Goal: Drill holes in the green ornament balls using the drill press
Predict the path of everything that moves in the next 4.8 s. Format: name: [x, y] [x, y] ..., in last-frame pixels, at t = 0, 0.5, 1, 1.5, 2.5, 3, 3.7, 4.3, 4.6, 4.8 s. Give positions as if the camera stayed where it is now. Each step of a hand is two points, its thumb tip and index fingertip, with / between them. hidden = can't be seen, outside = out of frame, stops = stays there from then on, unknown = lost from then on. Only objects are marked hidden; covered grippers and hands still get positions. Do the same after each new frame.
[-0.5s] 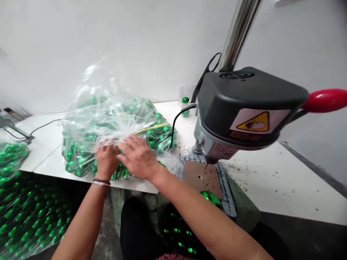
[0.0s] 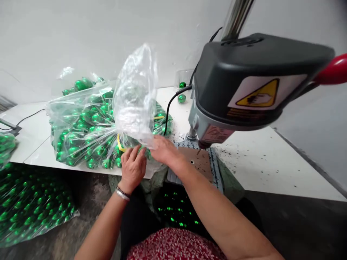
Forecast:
clear plastic bag of green balls: [106, 126] [104, 132] [100, 131] [101, 132] [102, 128] [100, 129] [103, 129] stops
yellow tie strip: [120, 143] [120, 143] [120, 143] [120, 143] [120, 143] [114, 143] [115, 137] [108, 118] [111, 117] [115, 112]
left hand: [142, 158]/[143, 150] [135, 166]/[137, 169] [130, 150]/[129, 143] [123, 122]/[123, 122] [123, 122]/[113, 108] [115, 116]/[113, 114] [111, 147]/[107, 145] [112, 116]/[114, 117] [120, 117]/[117, 117] [120, 120]/[119, 122]
right hand: [149, 146]/[145, 144] [166, 135]/[168, 133] [155, 146]/[159, 134] [118, 131]/[113, 123] [104, 108]/[109, 105] [119, 142]/[116, 139] [117, 118]/[120, 117] [108, 123]/[109, 119] [110, 119]/[113, 115] [113, 117]/[117, 115]

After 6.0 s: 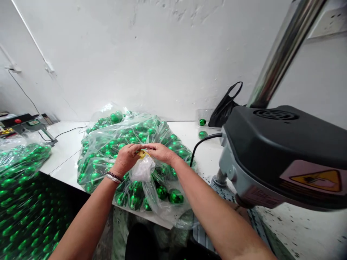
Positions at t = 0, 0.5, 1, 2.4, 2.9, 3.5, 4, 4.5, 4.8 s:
green ornament ball: hidden hidden hidden [168, 169] [203, 220] [217, 247] [216, 231] [220, 218] [213, 214]
left hand: [140, 153]/[143, 151] [125, 156]/[124, 163] [154, 196]/[155, 193] [176, 169]/[164, 164] [199, 214]/[200, 208] [210, 236]/[215, 239] [223, 235]/[203, 211] [229, 223]/[214, 205] [222, 218]/[206, 200]
right hand: [140, 152]/[140, 149] [152, 158]/[155, 151] [170, 188]/[171, 190] outside/[275, 256] unknown

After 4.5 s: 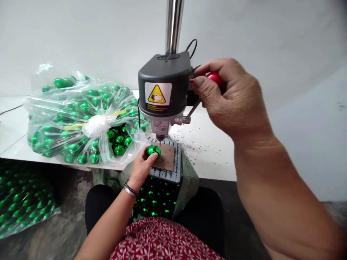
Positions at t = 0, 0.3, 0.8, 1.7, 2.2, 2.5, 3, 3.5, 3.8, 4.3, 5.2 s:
drill press lever with red knob: [214, 80] [213, 80] [212, 79] [212, 79] [212, 79] [212, 79] [212, 79] [212, 79] [209, 80] [221, 108] [204, 153]
green ornament ball: [153, 152] [150, 151] [147, 152] [152, 153] [155, 149] [158, 150] [161, 151] stops
left hand: [156, 153]/[153, 146] [153, 151]/[149, 144] [148, 154]/[145, 145] [153, 156]/[150, 146] [157, 151]/[156, 145] [161, 154]/[160, 145] [163, 158]/[162, 145] stops
right hand: [197, 78]/[194, 74] [203, 83]/[202, 68] [195, 143]/[190, 135] [174, 160]/[177, 151] [175, 158]/[173, 153] [175, 158]/[175, 153] [175, 159]/[175, 154] [304, 47]/[255, 60] [195, 38]/[198, 73] [200, 93]/[205, 110] [191, 147]/[192, 148]

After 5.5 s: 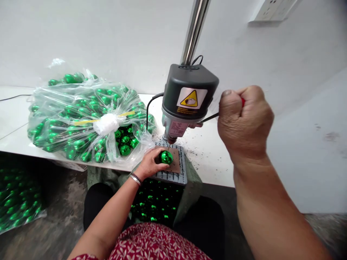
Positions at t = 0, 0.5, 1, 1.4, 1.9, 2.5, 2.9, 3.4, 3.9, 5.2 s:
drill press lever with red knob: [240, 103] [243, 103] [241, 103] [239, 102] [239, 101] [239, 101] [239, 101] [238, 101] [238, 104] [218, 154]
green ornament ball: hidden [133, 139] [144, 145] [156, 156] [162, 153] [164, 156] [161, 150] [162, 150] [167, 154] [167, 153]
left hand: [167, 166]/[168, 151] [135, 142]/[135, 136] [147, 150]/[138, 137] [159, 161]/[158, 147] [165, 160]/[163, 149] [165, 162]/[167, 148] [165, 152]/[163, 146] [166, 153]/[164, 147] [170, 160]/[169, 148] [170, 160]/[168, 149]
right hand: [229, 91]/[228, 104] [231, 90]/[225, 100] [231, 91]/[229, 101] [232, 90]/[228, 101] [231, 89]/[229, 100] [231, 89]/[230, 100] [227, 90]/[230, 101] [228, 90]/[230, 101] [227, 92]/[229, 103] [208, 146]/[210, 146]

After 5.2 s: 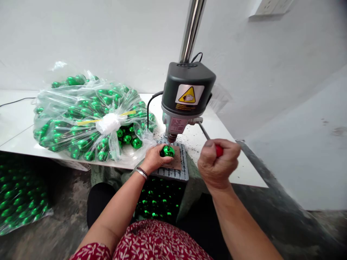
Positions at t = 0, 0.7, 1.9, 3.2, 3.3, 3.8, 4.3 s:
drill press lever with red knob: [218, 150] [238, 91] [238, 92] [235, 124] [234, 127] [229, 138] [224, 146]
green ornament ball: hidden hidden [161, 148] [168, 153] stops
left hand: [171, 158]/[169, 147] [138, 142]/[141, 138] [166, 152]/[161, 141] [172, 160]/[170, 147] stops
right hand: [207, 142]/[210, 141] [223, 84]/[224, 94] [222, 83]/[227, 93] [221, 115]/[224, 120] [219, 118]/[223, 122] [214, 128]/[220, 132] [210, 140]/[213, 143]

